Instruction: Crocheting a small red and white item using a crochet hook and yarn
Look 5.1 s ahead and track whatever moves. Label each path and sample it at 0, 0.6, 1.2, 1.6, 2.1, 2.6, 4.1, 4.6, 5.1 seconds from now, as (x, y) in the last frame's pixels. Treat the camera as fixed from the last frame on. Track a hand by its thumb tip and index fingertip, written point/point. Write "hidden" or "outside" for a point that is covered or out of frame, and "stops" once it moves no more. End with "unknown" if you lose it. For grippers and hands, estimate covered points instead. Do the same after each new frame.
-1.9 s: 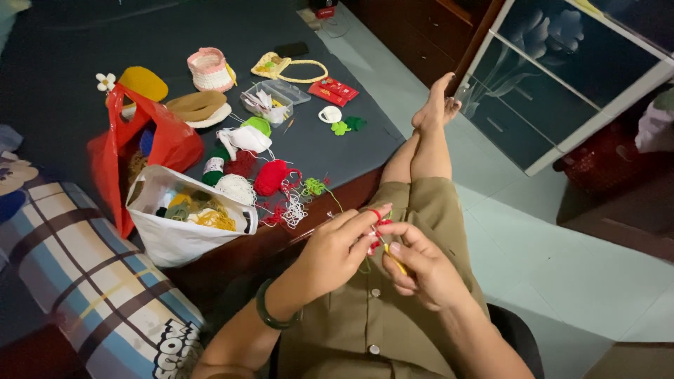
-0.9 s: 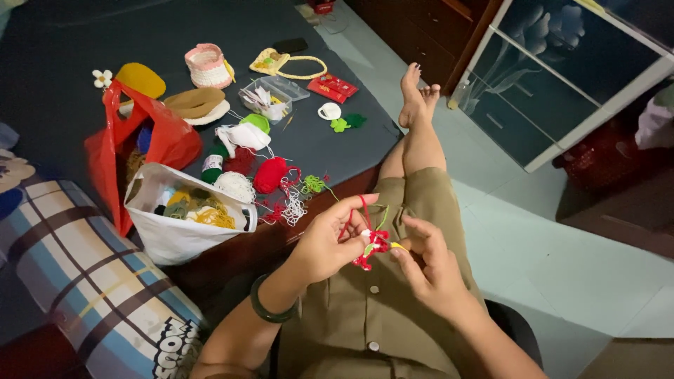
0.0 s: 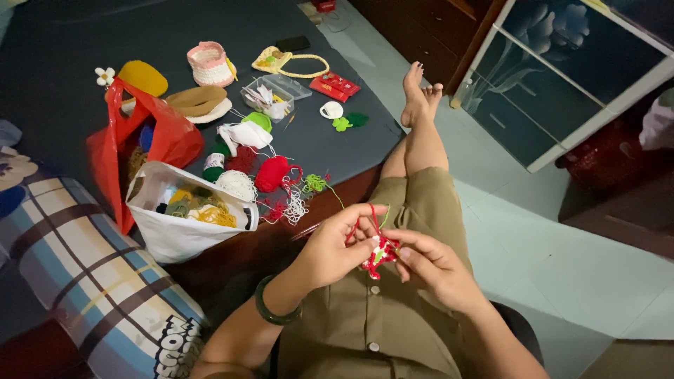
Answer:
yellow-handled crochet hook: (401, 256) hidden hidden (391, 247) (390, 241) hidden (400, 243) (402, 244) (404, 252)
small red and white crochet piece: (379, 254) (375, 235) (374, 231) (381, 227) (382, 237) (372, 240) (378, 238) (373, 243) (364, 243)
left hand: (371, 241)/(385, 212) (365, 242)/(378, 210) (362, 238)/(380, 215) (365, 231)/(384, 216) (378, 238)/(374, 198) (361, 237)/(375, 201) (388, 238)/(388, 201) (381, 237)/(382, 196) (371, 235)/(384, 204)
right hand: (403, 251)/(383, 236) (398, 256)/(379, 238) (396, 254)/(378, 235) (393, 251)/(377, 232) (395, 247)/(388, 237) (403, 256)/(383, 233) (404, 239)/(399, 237) (404, 255)/(418, 232) (404, 259)/(414, 228)

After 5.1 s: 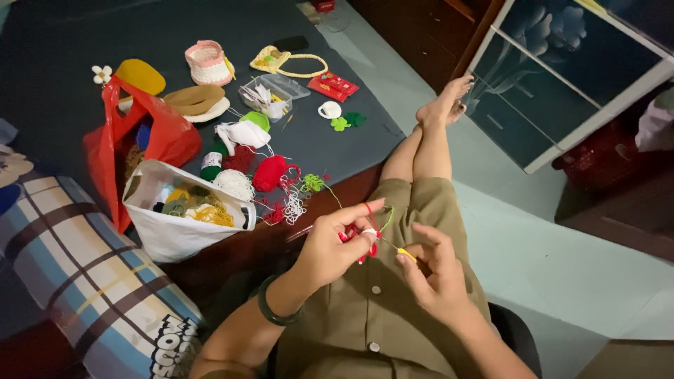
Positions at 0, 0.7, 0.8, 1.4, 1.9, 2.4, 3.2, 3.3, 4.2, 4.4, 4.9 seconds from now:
left hand: (370, 235)/(383, 204) (380, 240)/(382, 243) (377, 238)/(379, 240) (374, 231)/(376, 228) (374, 229)/(381, 200) (376, 229)/(377, 199) (386, 245)/(392, 214) (385, 247)/(392, 214) (376, 237)/(383, 206) (373, 240)/(387, 218) (383, 246)/(391, 227)
right hand: (403, 258)/(413, 228) (409, 259)/(392, 239) (415, 259)/(390, 242) (402, 253)/(386, 231) (400, 250)/(388, 232) (399, 248)/(390, 231) (412, 251)/(393, 227) (412, 251)/(393, 230) (405, 253)/(419, 225) (408, 257)/(420, 227) (415, 257)/(392, 239)

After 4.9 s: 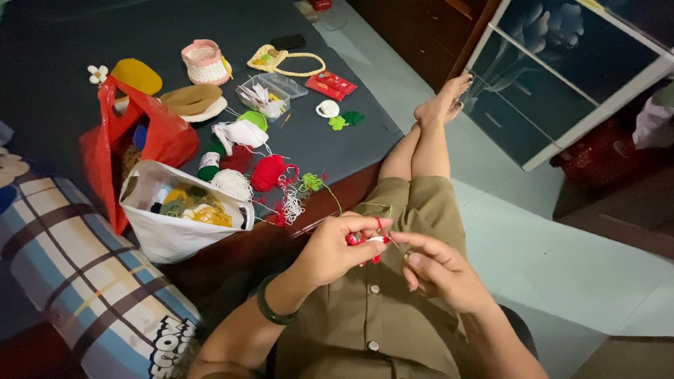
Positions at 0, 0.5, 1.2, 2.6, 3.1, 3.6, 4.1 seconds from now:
yellow-handled crochet hook: (406, 256) (409, 260) (401, 263) (406, 252) (399, 251) (395, 242) hidden
small red and white crochet piece: (368, 243) (371, 244) (372, 249) (366, 237) (364, 233) stops
left hand: (383, 245)/(390, 225) (389, 236)/(384, 241) (388, 233)/(386, 233) (375, 236)/(385, 229) (374, 233)/(382, 218) (371, 228)/(382, 224) (370, 234)/(381, 209)
right hand: (415, 256)/(392, 237) (415, 259)/(397, 236) (406, 262)/(392, 235) (408, 255)/(391, 238) (405, 254)/(385, 239) (398, 246)/(386, 232) (411, 256)/(389, 232)

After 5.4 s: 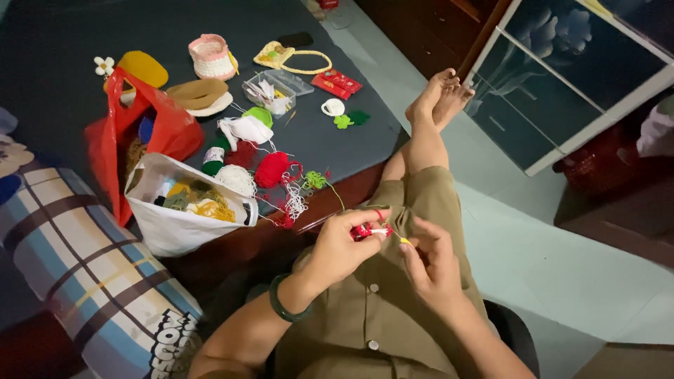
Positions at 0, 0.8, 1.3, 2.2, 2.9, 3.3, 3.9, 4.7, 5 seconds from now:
yellow-handled crochet hook: (404, 241) (416, 267) (413, 254) (408, 262) (403, 255) (401, 241) (407, 252) (404, 258) (399, 243)
small red and white crochet piece: (370, 232) (373, 249) (374, 244) (377, 245) (378, 240) (377, 233) (374, 237) (375, 240) (371, 231)
left hand: (384, 239)/(388, 214) (376, 254)/(398, 247) (384, 248)/(394, 237) (371, 245)/(388, 237) (370, 239)/(385, 236) (388, 232)/(388, 209) (382, 244)/(392, 232) (382, 244)/(395, 229) (389, 236)/(392, 216)
right hand: (401, 249)/(415, 221) (422, 267)/(415, 247) (418, 260)/(400, 243) (418, 264)/(393, 250) (411, 260)/(392, 247) (403, 242)/(397, 226) (413, 257)/(395, 233) (409, 256)/(394, 241) (404, 244)/(400, 231)

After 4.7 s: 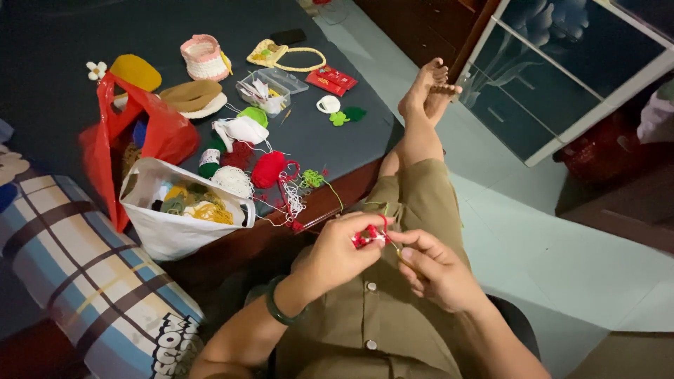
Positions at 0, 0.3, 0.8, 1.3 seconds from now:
yellow-handled crochet hook: (400, 254) (395, 239) (402, 242) (411, 266)
left hand: (377, 241)/(389, 226) (384, 233)/(386, 212) (372, 238)/(383, 226) (377, 253)/(390, 253)
right hand: (405, 252)/(389, 237) (400, 240)/(395, 227) (402, 252)/(414, 223) (417, 267)/(411, 247)

